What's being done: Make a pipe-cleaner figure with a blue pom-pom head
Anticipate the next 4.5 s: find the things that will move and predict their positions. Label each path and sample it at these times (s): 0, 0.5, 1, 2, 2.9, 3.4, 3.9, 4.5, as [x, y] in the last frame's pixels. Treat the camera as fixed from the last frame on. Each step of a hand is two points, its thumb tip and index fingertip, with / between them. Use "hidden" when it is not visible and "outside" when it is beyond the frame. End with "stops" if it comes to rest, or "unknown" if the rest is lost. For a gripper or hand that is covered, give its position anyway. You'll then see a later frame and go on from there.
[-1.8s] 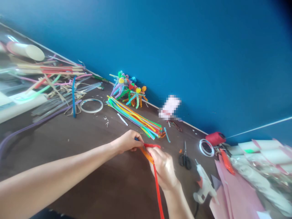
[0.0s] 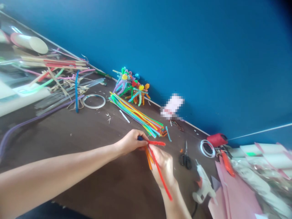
red and orange pipe-cleaner figure with blue pom-pom head: [148, 146] [147, 149] [149, 153] [149, 146] [146, 151] [145, 150] [149, 149] [150, 151]
left hand: [150, 143]/[148, 143] [145, 149]/[146, 149] [147, 152]/[150, 150] [149, 144]/[147, 140] [146, 150]/[146, 145] [143, 154]/[147, 147] [146, 152]/[152, 145] [148, 153]/[148, 151]
right hand: [153, 153]/[148, 146] [150, 150]/[147, 149] [150, 150]/[152, 149] [152, 151]/[146, 144] [151, 153]/[146, 149] [148, 152]/[146, 154] [153, 152]/[151, 155] [153, 151]/[151, 150]

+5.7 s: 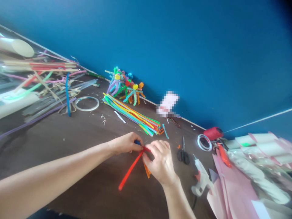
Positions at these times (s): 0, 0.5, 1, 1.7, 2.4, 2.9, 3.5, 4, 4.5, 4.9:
red and orange pipe-cleaner figure with blue pom-pom head: [144, 150] [147, 148] [148, 148] [146, 144] [148, 146] [149, 144] [148, 138] [147, 142] stops
left hand: [144, 149]/[144, 150] [144, 148]/[145, 149] [145, 149]/[150, 144] [144, 145]/[145, 146] [146, 148]/[144, 149] [146, 143]/[149, 143] [146, 136]/[145, 139] [144, 142]/[145, 144] [144, 142]/[144, 145] [141, 141]/[142, 144]
right hand: [146, 152]/[145, 149] [148, 146]/[148, 151] [150, 144]/[153, 155] [149, 148]/[148, 146] [148, 148]/[151, 154] [151, 147]/[149, 148] [149, 149]/[147, 138] [149, 147]/[146, 145] [150, 147]/[147, 146] [148, 148]/[144, 152]

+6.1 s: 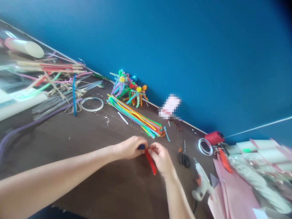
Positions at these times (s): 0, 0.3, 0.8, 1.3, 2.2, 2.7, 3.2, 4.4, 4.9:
red and orange pipe-cleaner figure with blue pom-pom head: [147, 153] [149, 154] [151, 149] [149, 148] [149, 142] [148, 143] [146, 147] [153, 157] [152, 140]
left hand: [143, 151]/[146, 152] [146, 153]/[149, 151] [149, 148]/[150, 146] [148, 147]/[148, 146] [146, 144]/[145, 145] [145, 146]/[146, 146] [145, 150]/[145, 150] [148, 155]/[151, 154] [149, 140]/[147, 140]

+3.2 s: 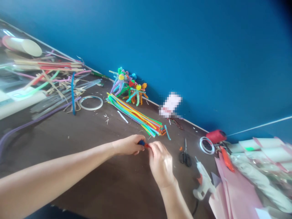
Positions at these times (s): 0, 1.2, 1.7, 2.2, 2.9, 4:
red and orange pipe-cleaner figure with blue pom-pom head: [146, 145] [153, 156] [152, 139] [151, 138] [150, 143] [155, 148]
left hand: [145, 149]/[145, 149] [148, 154]/[151, 153] [149, 139]/[147, 139] [147, 139]/[147, 139] [142, 144]/[144, 145] [151, 149]/[152, 147]
right hand: [151, 148]/[148, 147] [152, 148]/[152, 151] [151, 145]/[148, 145] [149, 146]/[146, 142] [150, 149]/[148, 146] [153, 150]/[154, 150]

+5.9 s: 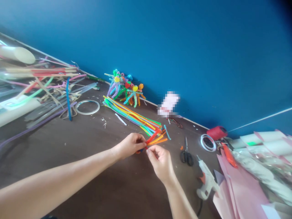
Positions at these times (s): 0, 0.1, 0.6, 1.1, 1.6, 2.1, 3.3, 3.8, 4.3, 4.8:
red and orange pipe-cleaner figure with blue pom-pom head: [148, 143] [148, 143] [149, 144] [149, 149] [150, 156] [149, 150] [150, 148] [149, 148] [149, 148] [148, 145]
left hand: [148, 145]/[146, 147] [147, 145]/[145, 147] [147, 147]/[144, 150] [149, 153]/[145, 153] [149, 158]/[147, 157] [150, 151]/[146, 149] [150, 148]/[148, 145] [149, 150]/[150, 148] [151, 150]/[150, 147] [150, 146]/[147, 145]
right hand: [148, 150]/[148, 157] [149, 150]/[148, 155] [151, 149]/[149, 150] [150, 148]/[150, 153] [151, 156]/[150, 162] [150, 153]/[153, 157] [154, 146]/[150, 145] [153, 146]/[151, 149] [152, 146]/[151, 149] [149, 151]/[149, 151]

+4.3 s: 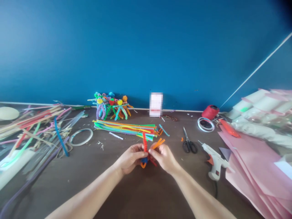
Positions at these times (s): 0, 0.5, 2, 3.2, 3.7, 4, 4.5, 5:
red and orange pipe-cleaner figure with blue pom-pom head: [147, 153] [146, 150] [147, 155] [144, 149] [147, 154] [145, 161] [146, 148] [147, 157]
left hand: [149, 154]/[148, 151] [147, 151]/[144, 151] [149, 156]/[147, 156] [146, 150]/[145, 149] [145, 158]/[144, 160] [145, 163]/[144, 162] [145, 150]/[143, 151] [145, 161]/[145, 161]
right hand: [148, 150]/[149, 154] [148, 156]/[149, 155] [150, 157]/[152, 162] [146, 152]/[148, 161] [152, 153]/[150, 156] [147, 157]/[150, 162] [147, 155]/[146, 160] [151, 156]/[150, 159]

